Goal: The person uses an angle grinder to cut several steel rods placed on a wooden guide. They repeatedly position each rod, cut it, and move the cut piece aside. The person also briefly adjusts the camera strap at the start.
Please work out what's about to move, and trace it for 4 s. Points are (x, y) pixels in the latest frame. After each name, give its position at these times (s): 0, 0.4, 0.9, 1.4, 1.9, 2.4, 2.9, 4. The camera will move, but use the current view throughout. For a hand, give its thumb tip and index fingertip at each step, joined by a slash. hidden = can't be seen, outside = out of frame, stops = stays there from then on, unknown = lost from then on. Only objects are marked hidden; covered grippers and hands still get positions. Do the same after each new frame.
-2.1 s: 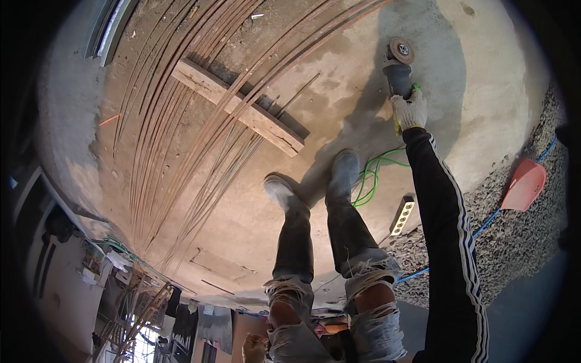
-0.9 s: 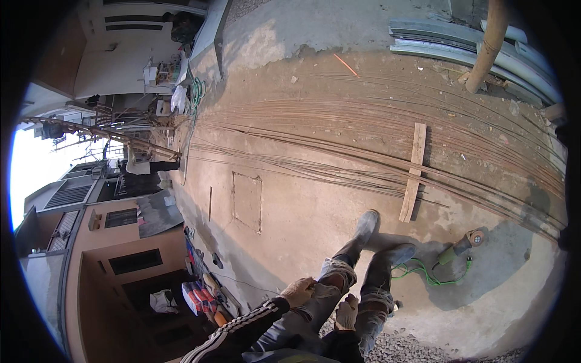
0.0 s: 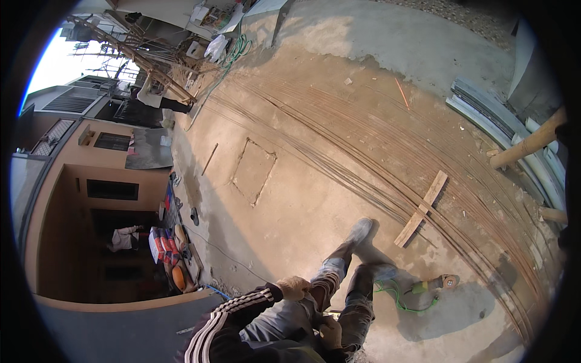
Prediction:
left hand: (302, 295)/(306, 291) (335, 294)/(341, 289) (299, 301)/(301, 300) (283, 292)/(285, 297) (310, 273)/(319, 270) (301, 261)/(301, 259) (296, 266)/(297, 265) (299, 226)/(301, 231)
right hand: (322, 326)/(319, 320) (357, 327)/(360, 321) (317, 327)/(320, 321) (300, 332)/(305, 327) (345, 305)/(350, 303) (314, 283)/(318, 280) (309, 291)/(308, 290) (396, 284)/(401, 282)

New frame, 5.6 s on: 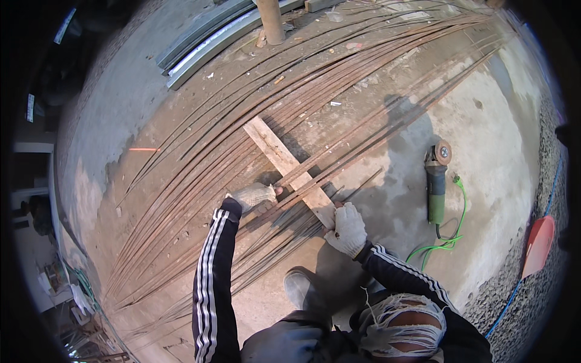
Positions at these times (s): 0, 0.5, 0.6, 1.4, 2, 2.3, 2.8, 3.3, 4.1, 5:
green angle grinder: (438, 181) (438, 181) (438, 181) (438, 181) (438, 176) (434, 170) (410, 178) (401, 190) (421, 151) (415, 157)
long rusty steel rod: (304, 169) (297, 171) (297, 171) (275, 147) stops
left hand: (283, 192)/(271, 203) (283, 189)/(273, 204) (281, 187)/(275, 202) (257, 162)/(252, 165) (227, 170)/(222, 164) (268, 195)/(265, 184) (416, 198)/(403, 189) (408, 186)/(398, 196) (395, 228)/(389, 188) (374, 219)/(376, 191)
right hand: (329, 230)/(336, 210) (330, 230)/(339, 215) (331, 230)/(340, 216) (331, 228)/(340, 216) (427, 196)/(446, 194) (427, 188)/(438, 185) (404, 209)/(415, 194) (415, 210)/(380, 208) (423, 151)/(410, 156) (412, 156)/(402, 161)

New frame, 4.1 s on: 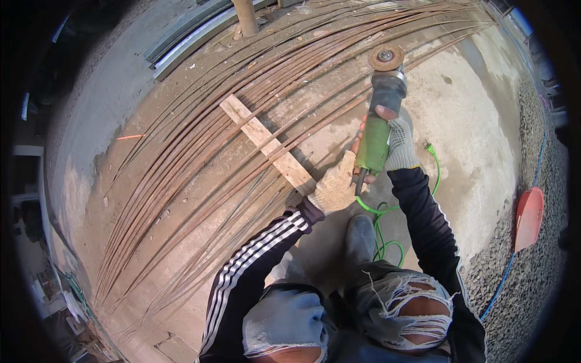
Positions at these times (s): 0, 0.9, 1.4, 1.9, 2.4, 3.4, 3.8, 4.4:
green angle grinder: (381, 111) (378, 120) (374, 125) (373, 127) (378, 134) (400, 127) stops
green power cord with plug: (430, 149) (430, 149) (430, 149) (430, 149) (430, 149) (430, 149) (428, 155) (503, 307)
left hand: (365, 188)/(355, 149) (344, 182)/(343, 155) (353, 180)/(350, 176) (350, 179)/(340, 164) (366, 181)/(352, 170) (342, 193)/(340, 181) (298, 172)/(300, 152) (274, 146)/(278, 132)
right hand: (379, 106)/(370, 115) (373, 116)/(365, 124) (368, 123)/(365, 124) (367, 124)/(368, 123) (375, 140)/(367, 143) (402, 137)/(409, 138) (428, 167)/(434, 159) (526, 296)/(520, 296)

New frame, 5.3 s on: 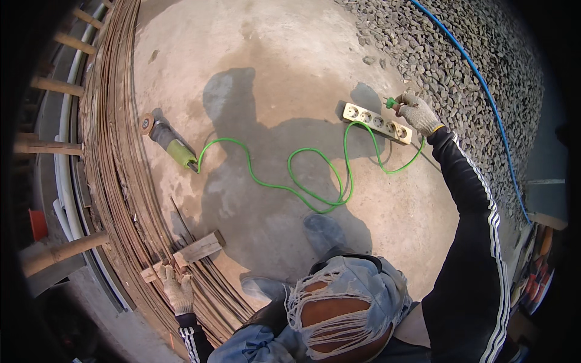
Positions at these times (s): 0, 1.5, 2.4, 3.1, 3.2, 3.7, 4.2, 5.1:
green power cord with plug: (392, 103) (353, 104) (357, 108) (357, 106) (357, 107) (359, 106) (366, 104) (349, 119)
left hand: (183, 273)/(171, 262) (207, 273)/(201, 257) (208, 273)/(202, 254) (215, 266)/(211, 253) (217, 264)/(211, 252) (218, 268)/(211, 257) (217, 265)/(213, 252) (221, 260)/(215, 251)
right hand: (393, 113)/(394, 112) (351, 111)/(358, 110) (359, 105)/(366, 107) (358, 107)/(363, 104) (357, 107)/(362, 104) (360, 105)/(366, 106) (363, 105)/(370, 108) (343, 160)/(333, 152)

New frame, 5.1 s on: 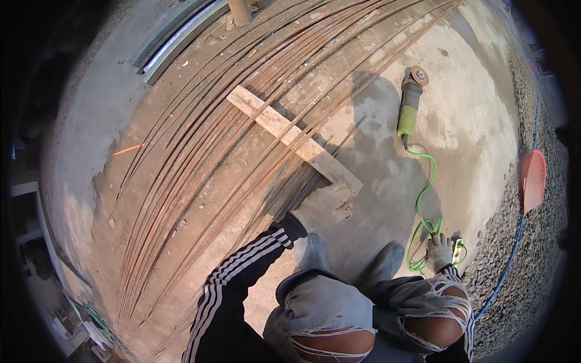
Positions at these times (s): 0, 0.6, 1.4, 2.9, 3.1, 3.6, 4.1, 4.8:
green angle grinder: (410, 102) (410, 102) (354, 105) (402, 102) (429, 108) (428, 104) (345, 84) (336, 86)
left hand: (350, 207)/(353, 195) (311, 178)/(319, 157) (379, 104)/(374, 110) (391, 170)/(387, 137) (343, 171)/(343, 146) (227, 160)/(216, 155) stops
right hand: (429, 253)/(431, 244) (410, 121)/(421, 124) (382, 134)/(382, 114) (403, 112)/(398, 115) (427, 119)/(422, 120) (427, 125)/(427, 113) (345, 93)/(344, 87) (330, 95)/(330, 90)

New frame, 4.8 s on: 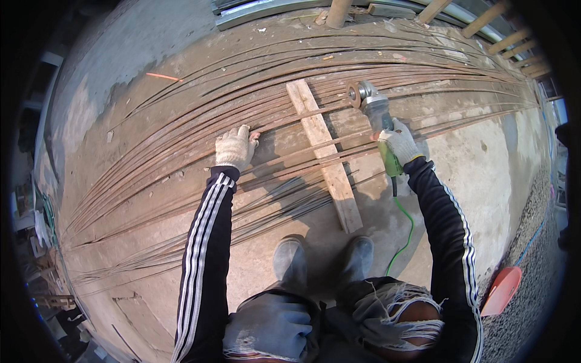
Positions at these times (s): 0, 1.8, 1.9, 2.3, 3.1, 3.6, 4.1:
green angle grinder: (381, 127) (394, 154) (394, 155) (391, 158) stops
right hand: (377, 134)/(379, 129) (391, 166)/(395, 155) (390, 167)/(394, 157) (388, 168)/(391, 160) (388, 173)/(394, 165) (389, 169)/(390, 159) (392, 172)/(396, 161)

